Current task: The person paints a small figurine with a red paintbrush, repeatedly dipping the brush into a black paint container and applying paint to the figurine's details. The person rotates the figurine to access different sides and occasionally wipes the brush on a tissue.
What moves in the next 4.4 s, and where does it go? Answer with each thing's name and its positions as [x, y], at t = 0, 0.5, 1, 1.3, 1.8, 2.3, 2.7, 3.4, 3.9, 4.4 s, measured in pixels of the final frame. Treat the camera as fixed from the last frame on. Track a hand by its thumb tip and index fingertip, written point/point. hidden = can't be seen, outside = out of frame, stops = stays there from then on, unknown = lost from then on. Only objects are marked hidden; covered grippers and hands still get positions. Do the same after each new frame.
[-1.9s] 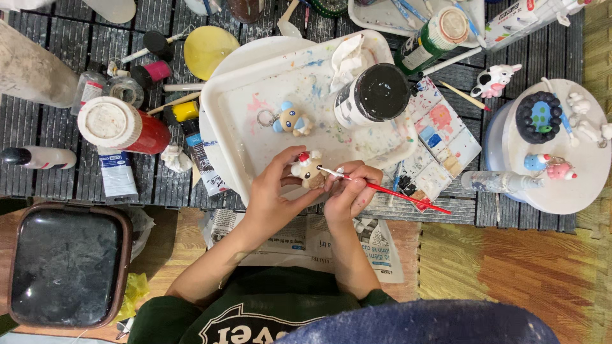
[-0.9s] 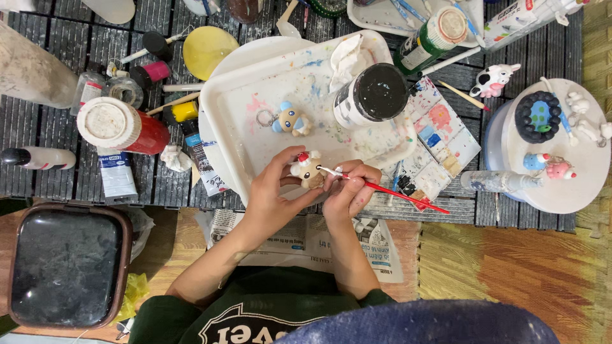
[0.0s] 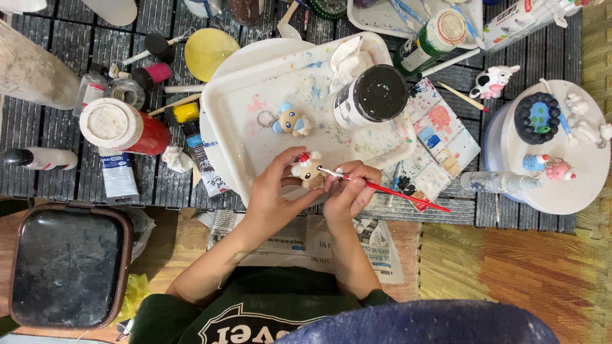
red paintbrush: [383, 189] [384, 189] [384, 189] [385, 189] [412, 187] [410, 196] [376, 206] [188, 209] [234, 192] [323, 204]
brown figurine with red and white hat: [308, 169] [309, 169] [309, 169] [309, 169] [311, 166] [301, 160] [280, 162] stops
large paint-stained white tray: [308, 118] [308, 118] [308, 118] [308, 118] [307, 121] [304, 123] [303, 132] stops
left hand: [320, 192]/[303, 148] [320, 191]/[304, 148] [319, 191]/[304, 148] [320, 191]/[304, 148] [315, 189]/[299, 133] [303, 183]/[287, 126] [296, 197]/[286, 164] [201, 217]/[199, 215] [247, 212]/[239, 208] [324, 224]/[315, 220]
right hand: [360, 179]/[355, 174] [361, 179]/[356, 173] [361, 179]/[356, 173] [362, 179]/[357, 173] [395, 179]/[388, 181] [387, 183]/[383, 181] [354, 190]/[365, 192] [252, 173]/[257, 169] [279, 199]/[274, 172] [359, 214]/[338, 172]

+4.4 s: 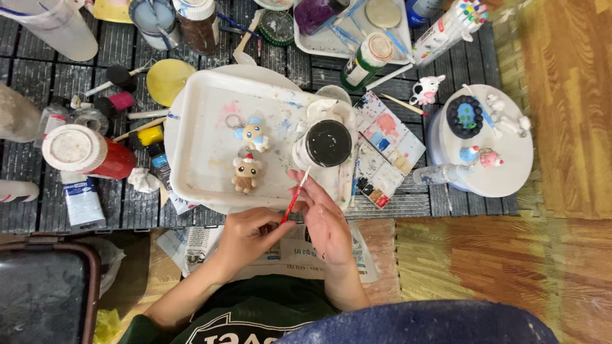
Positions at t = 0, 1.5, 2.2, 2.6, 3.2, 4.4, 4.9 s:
red paintbrush: [292, 204] [283, 202] [281, 206] [272, 206] [277, 217] [274, 223] [257, 224]
left hand: [294, 222]/[286, 219] [282, 216]/[270, 221] [275, 223]/[259, 231] [265, 218]/[259, 225] [281, 221]/[259, 238] [280, 227]/[262, 239] [263, 224]/[249, 232]
right hand: [322, 207]/[303, 175] [317, 205]/[296, 171] [316, 206]/[295, 174] [312, 204]/[289, 175] [423, 217]/[425, 199] [395, 205]/[398, 189] [402, 207]/[408, 192]

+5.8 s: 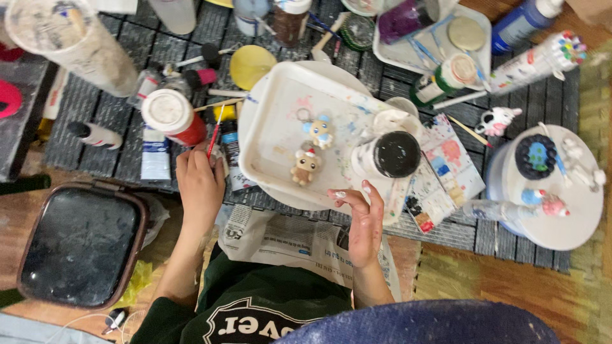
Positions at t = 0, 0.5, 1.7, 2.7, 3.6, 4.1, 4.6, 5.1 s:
red paintbrush: [212, 141] [198, 190] [219, 177] [195, 177] [325, 204] [424, 240] [493, 264] [498, 278]
small crumpled white tissue: [216, 157] [240, 192] [257, 193] [238, 183] [218, 150] stops
large paint-stained white tray: [327, 139] [327, 139] [327, 139] [327, 139] [327, 139] [327, 139] [327, 139] [341, 140]
left hand: [218, 159]/[208, 153] [239, 192]/[221, 187] [256, 200]/[231, 204] [239, 181]/[214, 194] [306, 226]/[317, 231] [372, 270]/[374, 261] [311, 195]/[308, 193] [311, 202]/[311, 199]
right hand: [365, 218]/[365, 182] [257, 207]/[260, 176] [266, 205]/[271, 187] [282, 208]/[296, 188] [351, 224]/[357, 220] [448, 260]/[449, 264] [480, 247]/[477, 246] [485, 256]/[481, 253]

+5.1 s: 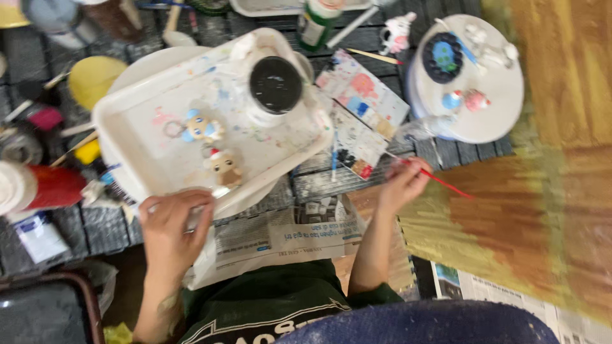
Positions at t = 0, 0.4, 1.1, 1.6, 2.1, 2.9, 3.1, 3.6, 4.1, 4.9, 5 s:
red paintbrush: [430, 176] [317, 182] [301, 159] [298, 157] stops
left hand: [211, 206]/[207, 203] [230, 212]/[223, 205] [238, 210]/[227, 188] stops
right hand: [413, 162]/[409, 160] [292, 164]/[294, 161] [261, 153]/[265, 154] [256, 150]/[259, 152] stops

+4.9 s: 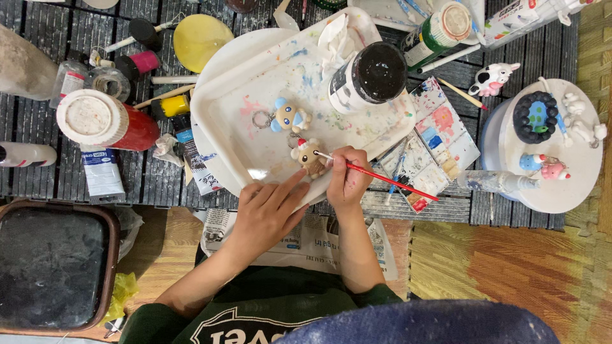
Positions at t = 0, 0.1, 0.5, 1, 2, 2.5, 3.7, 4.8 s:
red paintbrush: [377, 176] [377, 176] [377, 176] [377, 177] [405, 177] [434, 191] [481, 220] [479, 230]
left hand: [302, 206]/[304, 184] [302, 206]/[304, 184] [303, 206]/[305, 184] [303, 206]/[305, 184] [304, 204]/[301, 175] [313, 185]/[306, 133] [315, 183]/[318, 144] [314, 180]/[311, 142]
right hand: [339, 154]/[339, 157] [339, 154]/[339, 156] [339, 154]/[338, 156] [339, 154]/[338, 156] [379, 157]/[375, 157] [415, 172]/[409, 176] [462, 199]/[460, 201] [460, 202]/[456, 203]

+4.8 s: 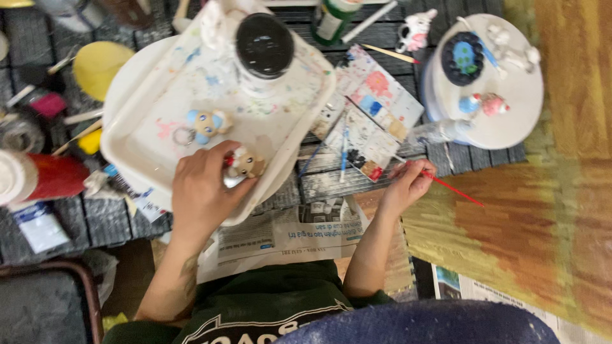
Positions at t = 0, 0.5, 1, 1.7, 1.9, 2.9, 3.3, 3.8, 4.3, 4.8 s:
red paintbrush: [438, 181] [325, 174] [317, 173] stops
right hand: [414, 160]/[410, 162] [283, 164]/[288, 162] [277, 163]/[279, 161] stops

